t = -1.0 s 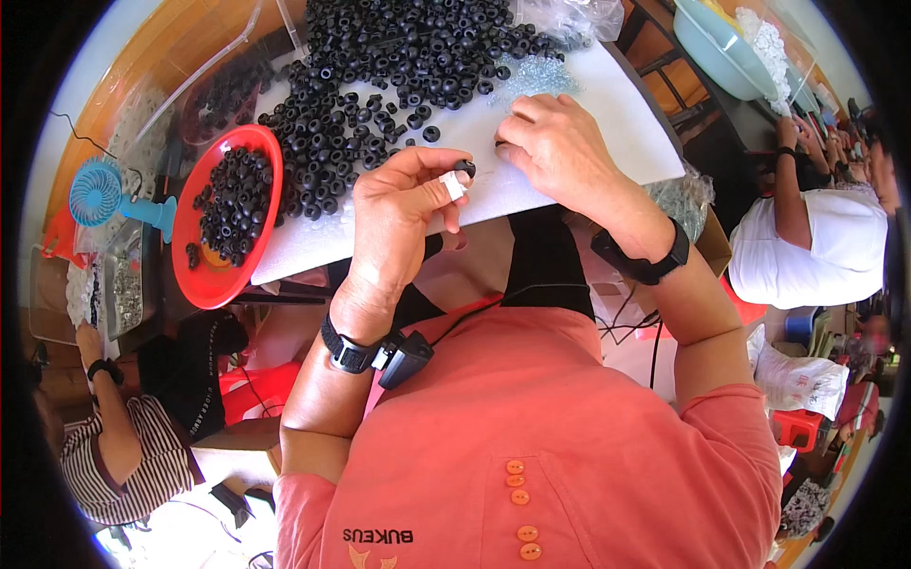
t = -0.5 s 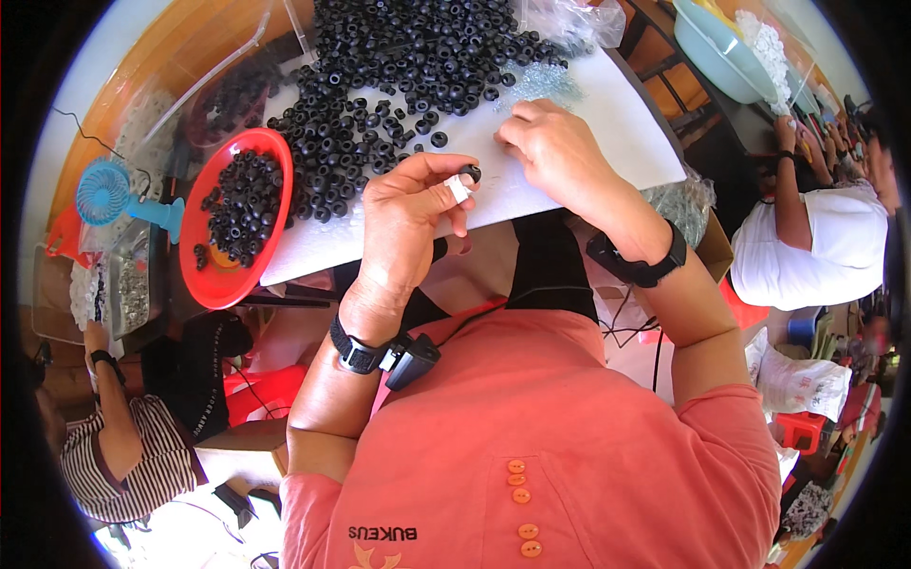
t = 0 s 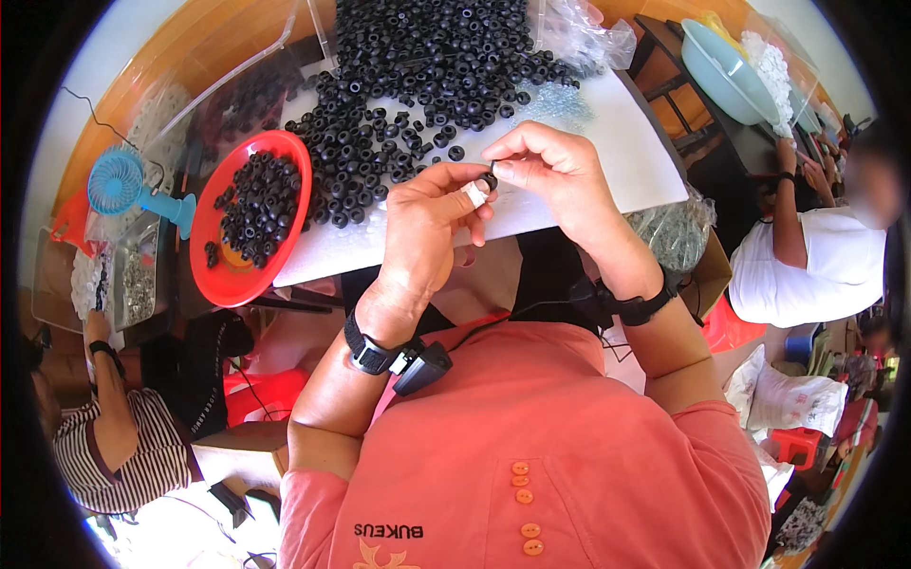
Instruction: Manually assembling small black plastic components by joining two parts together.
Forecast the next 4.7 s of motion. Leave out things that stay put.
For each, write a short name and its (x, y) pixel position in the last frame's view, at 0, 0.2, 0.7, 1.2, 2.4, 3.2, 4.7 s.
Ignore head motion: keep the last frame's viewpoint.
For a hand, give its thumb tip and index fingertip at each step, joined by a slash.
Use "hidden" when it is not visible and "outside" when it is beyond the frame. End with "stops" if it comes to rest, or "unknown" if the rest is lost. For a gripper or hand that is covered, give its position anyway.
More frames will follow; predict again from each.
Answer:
black plastic ring: (487, 181) (481, 181) (477, 187) (477, 184) (476, 186) (488, 205) hidden
left hand: (482, 179)/(487, 173) (479, 180)/(482, 175) (478, 182)/(479, 176) (472, 187)/(476, 176) (466, 183)/(473, 173) (480, 200)/(490, 208) (500, 144)/(509, 129)
right hand: (500, 169)/(496, 161) (491, 175)/(487, 166) (489, 175)/(494, 177) (493, 178)/(497, 174) (484, 211)/(490, 188) (484, 211)/(500, 197) (567, 157)/(563, 147)

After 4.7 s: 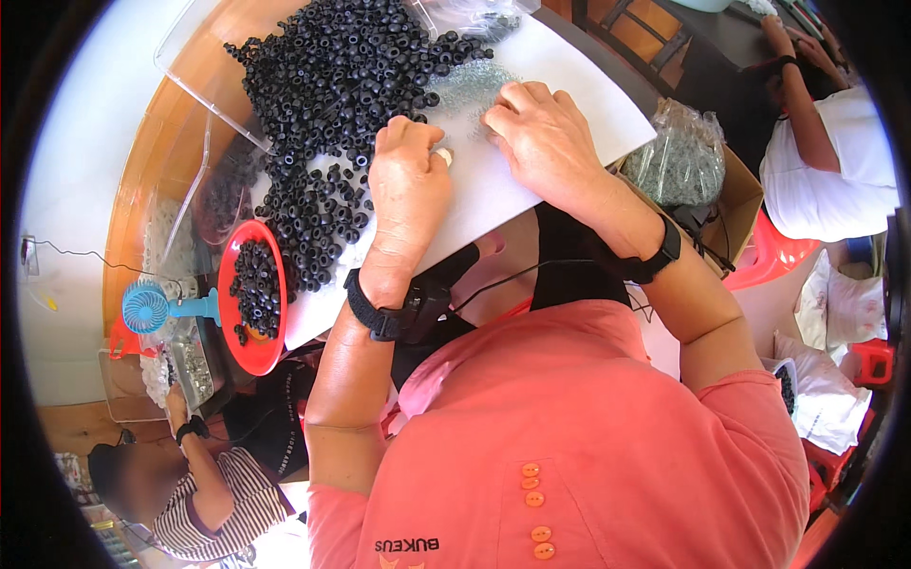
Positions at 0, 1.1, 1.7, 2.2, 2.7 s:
small metal spring: hidden hidden (420, 187) (435, 179) (440, 178)
left hand: (434, 152)/(435, 134) (438, 146)/(438, 134) (386, 199)/(385, 194) (366, 166)/(366, 164) (382, 197)/(380, 178)
right hand: (507, 135)/(500, 126) (480, 140)/(478, 132) (429, 192)/(429, 185) (443, 183)/(447, 175) (447, 186)/(449, 176)

